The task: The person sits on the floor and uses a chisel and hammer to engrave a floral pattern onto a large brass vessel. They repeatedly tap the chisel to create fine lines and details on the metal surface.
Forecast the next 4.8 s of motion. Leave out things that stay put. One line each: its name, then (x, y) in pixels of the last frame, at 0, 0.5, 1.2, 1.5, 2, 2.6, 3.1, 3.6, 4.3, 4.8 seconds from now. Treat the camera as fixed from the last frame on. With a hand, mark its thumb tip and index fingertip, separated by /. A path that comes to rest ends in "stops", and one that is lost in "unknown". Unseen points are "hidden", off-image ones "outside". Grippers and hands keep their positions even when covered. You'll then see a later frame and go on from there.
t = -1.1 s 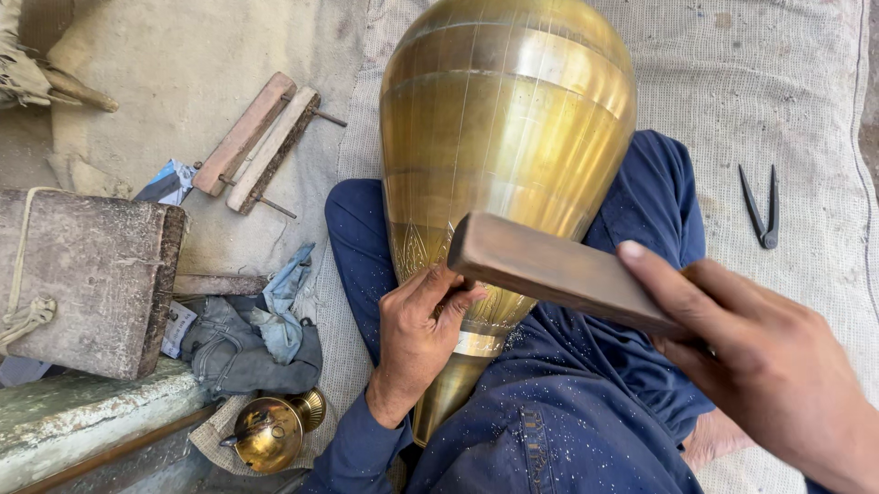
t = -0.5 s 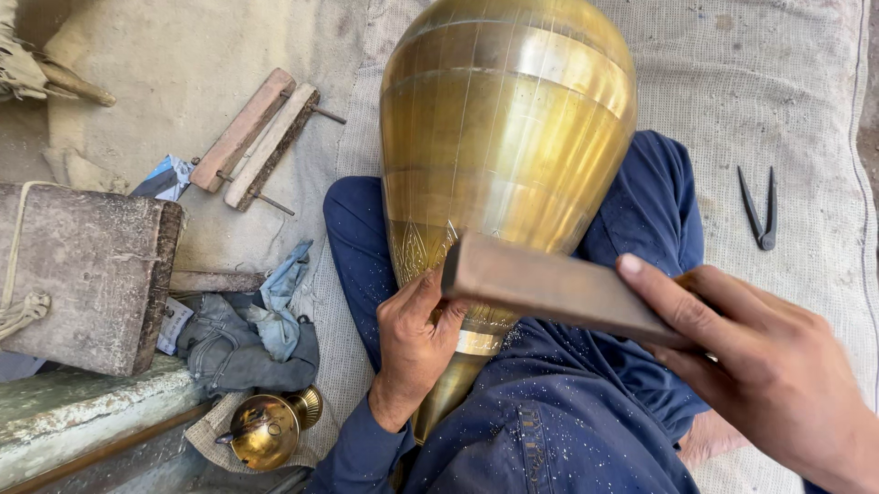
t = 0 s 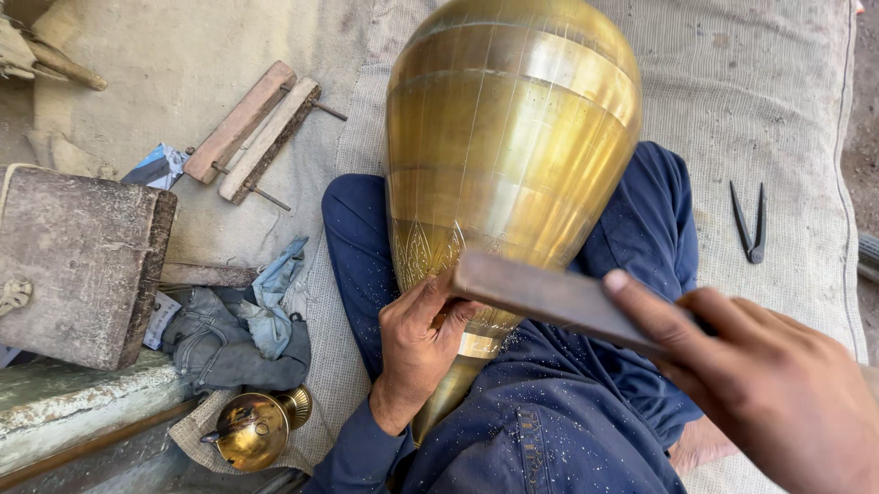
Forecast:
dark wooden bar mallet: (577, 305) (582, 312) (606, 333) (603, 297) (613, 292) (617, 297) (620, 309) (626, 301) (628, 283) (602, 296)
small steel chisel: hidden hidden (461, 303) (423, 285) (466, 285) (483, 281) (497, 287) (406, 283) (412, 277) (464, 276)
left hand: (481, 300)/(468, 262) (474, 303)/(467, 269) (472, 312)/(463, 279) (444, 296)/(427, 264) (484, 298)/(473, 261) (490, 304)/(488, 257) (492, 309)/(507, 265) (426, 296)/(409, 256) (432, 287)/(418, 253) (473, 299)/(475, 252)
right hand: (661, 371)/(626, 285) (653, 370)/(620, 285) (635, 383)/(632, 293) (632, 370)/(643, 284) (632, 351)/(649, 265) (651, 363)/(650, 275) (639, 374)/(659, 295) (601, 355)/(643, 299) (608, 337)/(645, 283) (595, 357)/(629, 282)

